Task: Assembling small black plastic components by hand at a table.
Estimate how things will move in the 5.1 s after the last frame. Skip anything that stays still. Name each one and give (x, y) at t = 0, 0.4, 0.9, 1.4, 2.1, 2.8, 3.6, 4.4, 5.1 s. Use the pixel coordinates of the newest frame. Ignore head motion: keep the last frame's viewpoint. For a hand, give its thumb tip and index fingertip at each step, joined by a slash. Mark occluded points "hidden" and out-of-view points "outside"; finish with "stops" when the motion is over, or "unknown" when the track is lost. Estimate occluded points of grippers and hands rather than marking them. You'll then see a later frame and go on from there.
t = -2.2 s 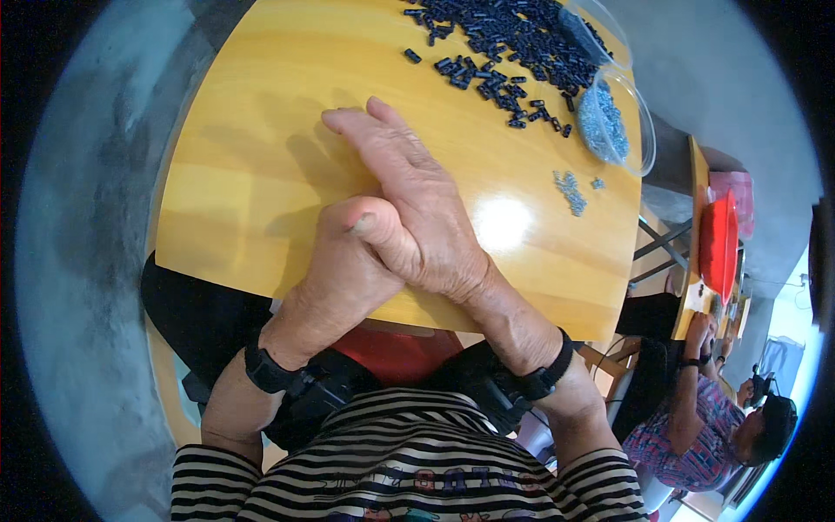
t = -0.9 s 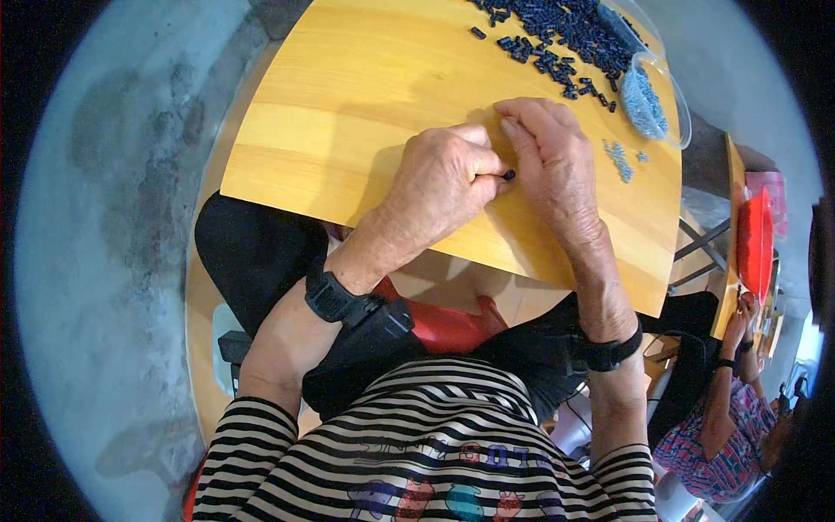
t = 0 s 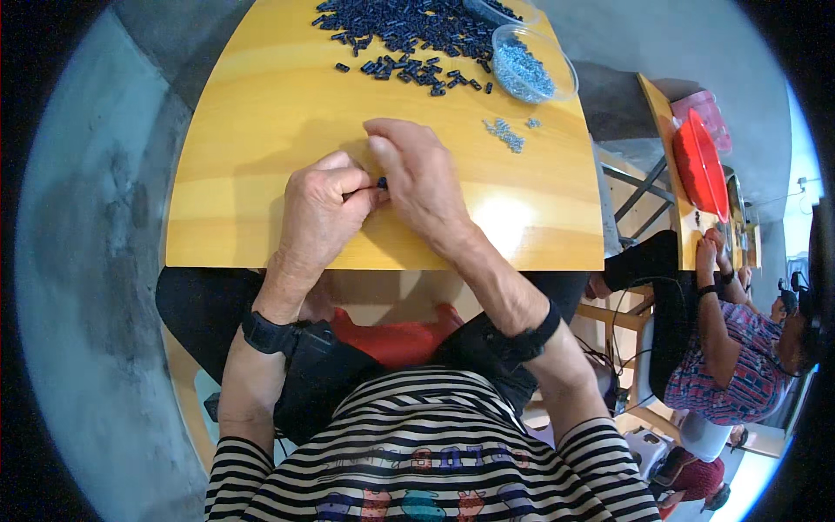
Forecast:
small black plastic component: (382, 183) (450, 229) hidden hidden hidden hidden hidden hidden hidden
small black plastic component: (342, 68) (342, 68) (342, 68) (342, 68) (339, 76) (406, 130) (408, 130) (410, 132) (415, 132)
left hand: (373, 196)/(369, 189) (438, 235)/(436, 218) (376, 166)/(372, 161) (325, 75)/(323, 63) (338, 77)/(336, 72) (399, 134)/(399, 125) (402, 135)/(401, 125) (405, 138)/(405, 130) (412, 137)/(411, 130)
right hand: (371, 156)/(371, 133) (470, 214)/(444, 200) (634, 197)/(623, 192) (625, 196)/(620, 184) (487, 187)/(481, 168) (504, 139)/(508, 129) (494, 132)/(494, 129) (469, 152)/(457, 131) (463, 110)/(450, 81)

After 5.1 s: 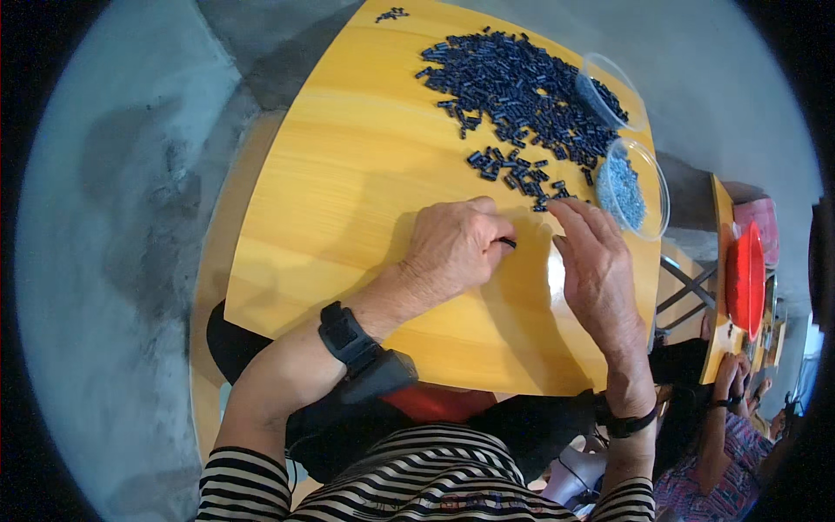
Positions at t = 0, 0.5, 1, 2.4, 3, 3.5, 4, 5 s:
small black plastic component: (509, 243) (509, 243) (505, 244) (503, 245) (504, 245) (498, 248) (493, 253) (491, 252)
clear plastic bowl of black parts: (609, 93) (609, 93) (609, 93) (609, 93) (609, 93) (609, 93) (615, 92) (632, 76)
left hand: (505, 248)/(505, 238) (506, 250)/(507, 239) (500, 249)/(507, 239) (503, 249)/(505, 241) (502, 249)/(506, 239) (493, 251)/(497, 241) (482, 255)/(488, 240) (481, 253)/(487, 240)
right hand: (564, 240)/(560, 208) (531, 201)/(525, 182) (520, 232)/(511, 201) (531, 131)/(536, 107) (520, 131)/(522, 108) (657, 114)/(652, 126) (631, 113)/(620, 119) (649, 107)/(638, 100)

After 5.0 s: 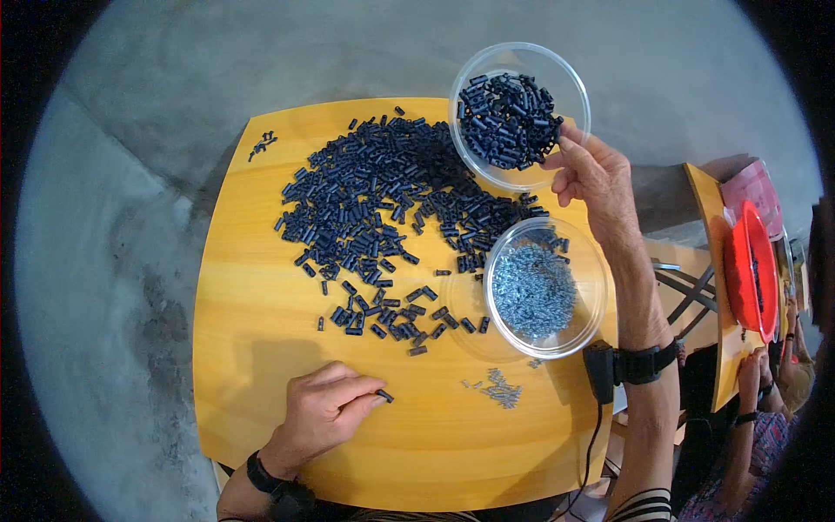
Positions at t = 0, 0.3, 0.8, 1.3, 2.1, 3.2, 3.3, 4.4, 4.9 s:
clear plastic bowl of black parts: (519, 116) (511, 121) (495, 136) (499, 135) (565, 132) (514, 130) stops
handful of black plastic components: hidden hidden hidden hidden hidden hidden hidden (338, 239) (322, 246)
left hand: (377, 397)/(377, 386) (379, 398)/(379, 385) (379, 398)/(379, 387) (379, 400)/(381, 386) (379, 399)/(382, 387) (383, 395)/(384, 387) (382, 391)/(382, 383) (304, 344)/(300, 333) (299, 274)/(283, 239)
right hand: (566, 140)/(554, 133) (560, 140)/(549, 130) (549, 148)/(542, 133) (550, 148)/(543, 136) (607, 152)/(597, 153) (623, 159)/(607, 158) (636, 168)/(622, 159) (343, 259)/(338, 221) (337, 262)/(332, 222)

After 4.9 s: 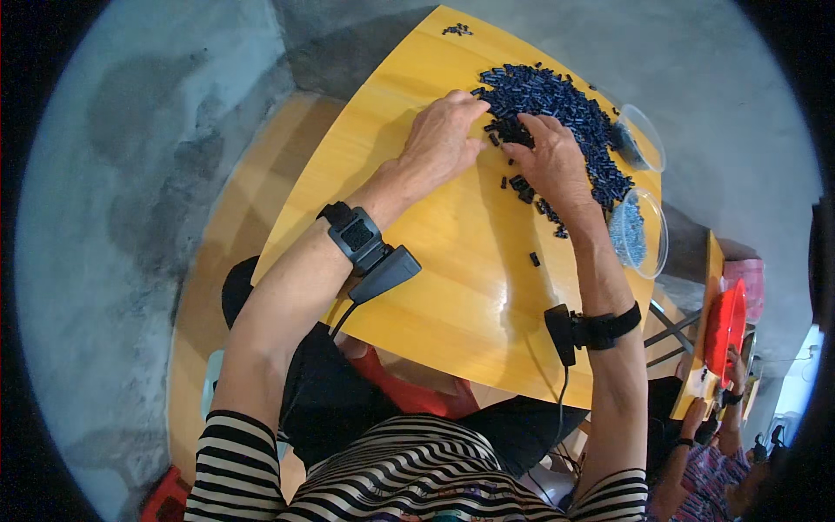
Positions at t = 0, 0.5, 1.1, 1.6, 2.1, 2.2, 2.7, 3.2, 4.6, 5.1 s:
small black plastic component: (534, 258) (534, 258) (534, 258) (534, 258) (534, 258) (534, 258) (534, 258) (534, 258) (523, 285) (527, 297)
handful of black plastic components: (509, 130) (502, 139) (469, 192) (529, 217) stops
small black plastic component: hidden hidden hidden hidden hidden hidden hidden hidden (548, 244) (552, 264)
left hand: (480, 139)/(485, 107) (491, 149)/(499, 129) (462, 202)/(469, 186) (522, 228)/(528, 208) (466, 118)/(467, 109) (470, 127)/(471, 120) (518, 199)/(521, 192) (497, 215)/(500, 206) (522, 284)/(521, 283) (526, 296)/(526, 294)
right hand: (510, 148)/(523, 120) (507, 153)/(508, 133) (487, 200)/(483, 190) (540, 227)/(538, 203) (544, 275)/(548, 243) (527, 306)/(528, 275) (519, 329)/(526, 306) (545, 286)/(552, 273) (551, 262)/(554, 246) (563, 274)/(565, 261)

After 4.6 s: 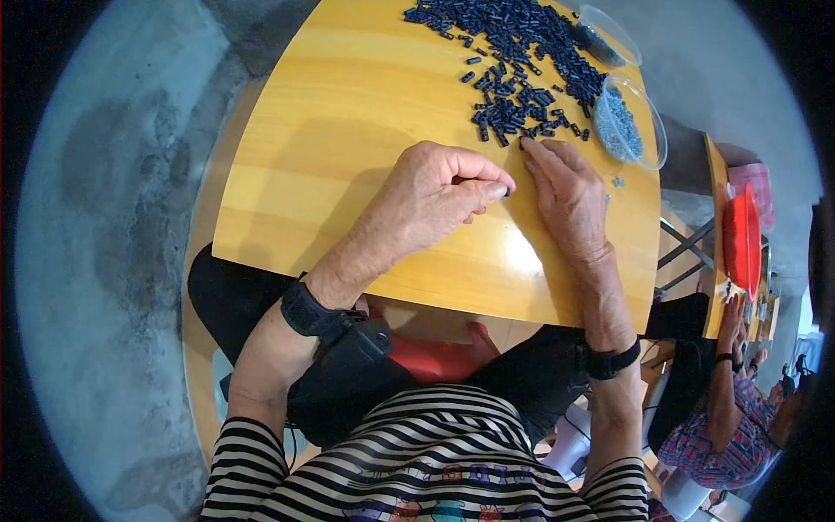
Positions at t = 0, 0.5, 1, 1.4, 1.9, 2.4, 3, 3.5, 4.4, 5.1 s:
small black plastic component: (505, 191) (511, 202) (517, 200) (528, 223) (529, 233) (529, 242) stops
small black plastic component: (524, 144) (534, 164) stops
left hand: (501, 188)/(503, 190) (509, 200)/(511, 201) (513, 200)/(517, 201) (522, 226)/(530, 220) (523, 254)/(528, 244) (524, 248)/(529, 240) (528, 249)/(532, 238) (523, 248)/(526, 235) (522, 256)/(524, 241) (520, 255)/(522, 241)
right hand: (535, 165)/(533, 146) (551, 175)/(550, 159) (550, 178)/(550, 164) (551, 236)/(550, 217) (530, 244)/(529, 227) (605, 208)/(606, 199) (572, 168)/(577, 163) (551, 239)/(543, 241) (542, 246)/(544, 212) (541, 247)/(538, 215)

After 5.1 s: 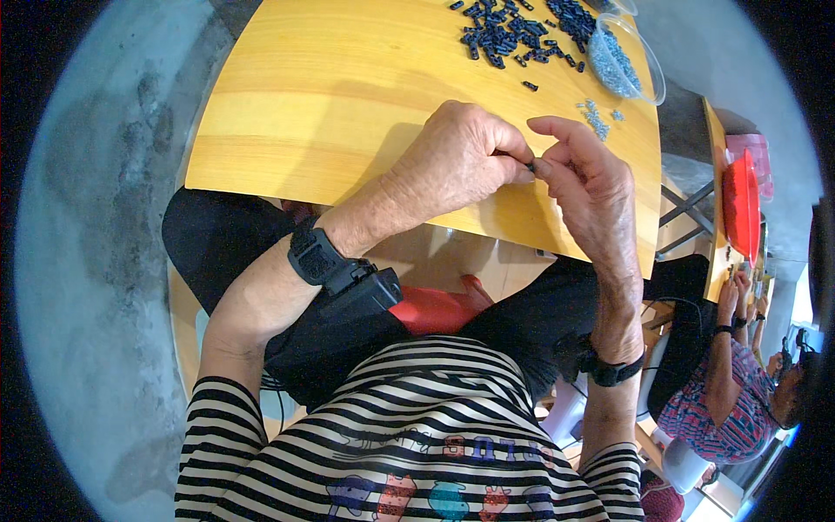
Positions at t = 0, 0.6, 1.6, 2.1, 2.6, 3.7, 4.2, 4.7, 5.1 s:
small black plastic component: (531, 167) (538, 152) (532, 143) (530, 139) (529, 136) (538, 163) (534, 169) (530, 168) (524, 162)
left hand: (521, 175)/(523, 161) (531, 162)/(528, 153) (532, 152)/(530, 144) (532, 142)/(528, 136) (530, 147)/(526, 136) (531, 168)/(531, 159) (526, 168)/(527, 162) (524, 168)/(524, 160) (515, 163)/(520, 157)
right hand: (543, 166)/(539, 131) (545, 148)/(537, 127) (547, 168)/(546, 142) (541, 162)/(538, 134) (541, 170)/(545, 142) (548, 162)/(543, 150) (541, 168)/(538, 158) (537, 165)/(535, 157) (532, 158)/(528, 151)

